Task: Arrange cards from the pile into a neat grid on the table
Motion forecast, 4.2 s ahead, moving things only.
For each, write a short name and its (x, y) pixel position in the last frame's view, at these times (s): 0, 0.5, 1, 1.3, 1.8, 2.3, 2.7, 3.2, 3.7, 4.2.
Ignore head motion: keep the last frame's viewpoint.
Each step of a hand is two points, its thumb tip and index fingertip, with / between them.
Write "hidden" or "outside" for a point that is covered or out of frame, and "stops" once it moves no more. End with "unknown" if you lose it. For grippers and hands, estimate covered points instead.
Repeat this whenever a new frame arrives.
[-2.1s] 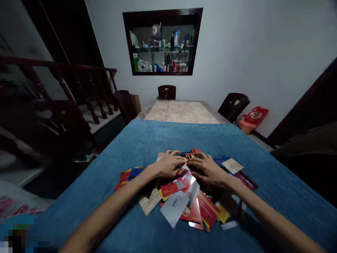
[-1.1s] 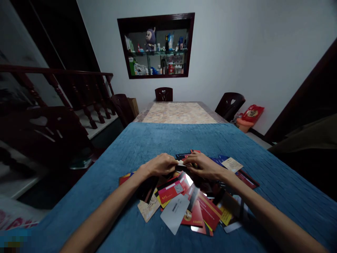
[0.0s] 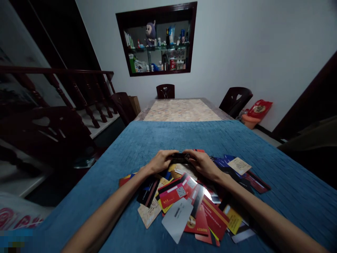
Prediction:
black card with gold lettering: (180, 157) (179, 157) (179, 156) (178, 152) (172, 145) stops
left hand: (169, 160)/(180, 153) (170, 161)/(178, 151) (171, 162)/(177, 153) (170, 158)/(176, 148) (167, 151)/(170, 142) (167, 149)/(169, 145) (167, 149)/(170, 146) (167, 149)/(171, 145) stops
right hand: (190, 160)/(181, 154) (191, 165)/(180, 151) (190, 164)/(181, 150) (188, 158)/(179, 145) (181, 151)/(174, 142) (180, 149)/(175, 142) (180, 150)/(176, 144) (180, 149)/(175, 145) (180, 150)/(176, 145) (182, 147)/(178, 143)

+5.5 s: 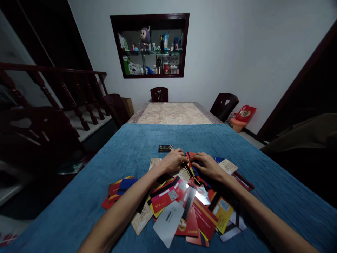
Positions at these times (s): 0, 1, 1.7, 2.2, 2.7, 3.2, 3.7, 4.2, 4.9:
shiny gold card: hidden (180, 168) (182, 163) (180, 163) (181, 159) (182, 150) (182, 143) (181, 145) (181, 147)
left hand: (183, 164)/(188, 166) (175, 169)/(174, 170) (171, 161)/(176, 163) (170, 163)/(178, 159) (169, 159)/(177, 154) (172, 150)/(177, 145) (175, 149)/(179, 138) (177, 150)/(177, 144) (177, 152)/(177, 147)
right hand: (192, 163)/(189, 164) (184, 176)/(184, 170) (189, 166)/(183, 163) (189, 166)/(183, 158) (189, 164)/(184, 155) (190, 155)/(183, 144) (187, 147)/(183, 138) (186, 149)/(184, 144) (186, 151)/(184, 146)

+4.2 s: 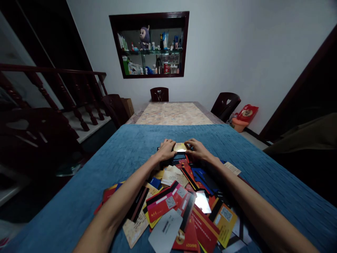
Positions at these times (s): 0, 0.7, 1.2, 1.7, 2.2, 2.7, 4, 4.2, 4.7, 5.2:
shiny gold card: (181, 147) (181, 149) (180, 150) (186, 152) (181, 149) stops
red card with gold lettering: hidden hidden hidden hidden hidden (189, 171) (178, 169) (179, 169) (178, 168) (175, 167)
left hand: (176, 152)/(177, 146) (177, 154)/(176, 149) (177, 154)/(176, 151) (180, 157)/(190, 151) (187, 162)/(195, 162) (182, 168)/(193, 168) (166, 166)/(173, 167) (165, 166)/(172, 167) (166, 164)/(172, 165) (166, 163)/(171, 164)
right hand: (186, 151)/(183, 146) (186, 153)/(184, 148) (186, 152)/(184, 149) (193, 153)/(191, 152) (196, 160)/(194, 162) (195, 168)/(192, 169) (182, 163)/(178, 165) (184, 165)/(179, 167) (186, 161)/(178, 160) (183, 167)/(174, 163)

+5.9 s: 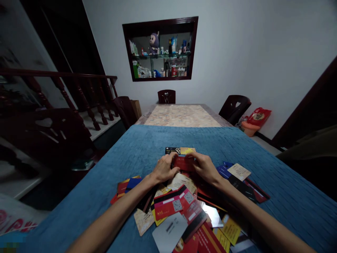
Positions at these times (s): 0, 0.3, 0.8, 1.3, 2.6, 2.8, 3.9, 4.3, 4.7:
red card with gold lettering: (184, 163) (182, 163) (181, 158) (176, 147) (173, 144) stops
left hand: (178, 169)/(179, 157) (178, 169)/(179, 157) (176, 165)/(178, 153) (169, 152)/(172, 142) (168, 146)/(170, 142) (168, 146)/(169, 142) (168, 145)/(170, 142) (167, 147)/(169, 144) (163, 154)/(165, 150)
right hand: (193, 163)/(185, 159) (189, 160)/(185, 159) (191, 165)/(182, 153) (183, 153)/(178, 143) (179, 145)/(176, 144) (179, 144)/(176, 143) (178, 143)/(177, 142) (179, 145)/(175, 142) (176, 153)/(173, 151)

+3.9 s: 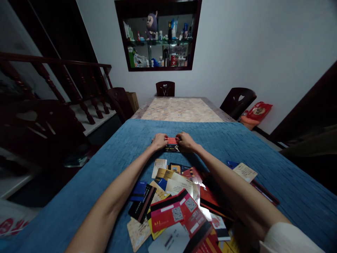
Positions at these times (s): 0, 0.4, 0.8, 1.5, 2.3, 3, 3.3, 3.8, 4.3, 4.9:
blue card with white lettering: (138, 191) (138, 191) (138, 191) (138, 191) (144, 179) (153, 169) (154, 167) (155, 166) (154, 167) (155, 162)
left hand: (166, 142)/(168, 139) (165, 145)/(167, 141) (160, 152)/(163, 148) (145, 162)/(150, 160) (148, 163)/(151, 165) (146, 173)/(154, 169) (145, 170)/(153, 167) (146, 168)/(153, 166) (145, 167)/(152, 166) (146, 163)/(151, 162)
right hand: (178, 140)/(176, 138) (178, 143)/(175, 139) (176, 151)/(172, 149) (135, 206)/(138, 183) (150, 188)/(150, 178) (161, 166)/(164, 175) (165, 166)/(165, 172) (166, 167)/(160, 164) (167, 169)/(160, 165) (168, 166)/(160, 154)

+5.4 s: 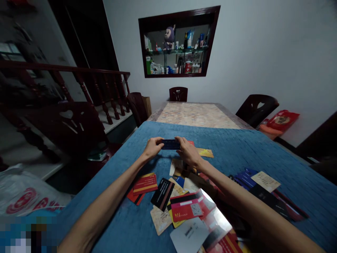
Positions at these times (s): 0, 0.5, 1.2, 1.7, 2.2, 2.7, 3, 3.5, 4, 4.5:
blue card with white lettering: (170, 144) (169, 136) (167, 143) (167, 143) (168, 146) (169, 147) (170, 148) (170, 148) stops
left hand: (163, 145)/(167, 143) (162, 137)/(165, 133) (161, 142)/(164, 138) (161, 143)/(163, 140) (162, 145)/(164, 142) (164, 145)/(166, 143) (165, 146)/(167, 144) (166, 146)/(168, 144) (163, 146)/(165, 145) (154, 155)/(158, 156)
right hand: (179, 151)/(174, 139) (177, 141)/(174, 133) (176, 143)/(172, 140) (176, 145)/(172, 142) (176, 146)/(172, 144) (177, 145)/(174, 144) (178, 147)/(175, 146) (175, 152)/(175, 148) (175, 152)/(175, 149) (167, 158)/(165, 152)

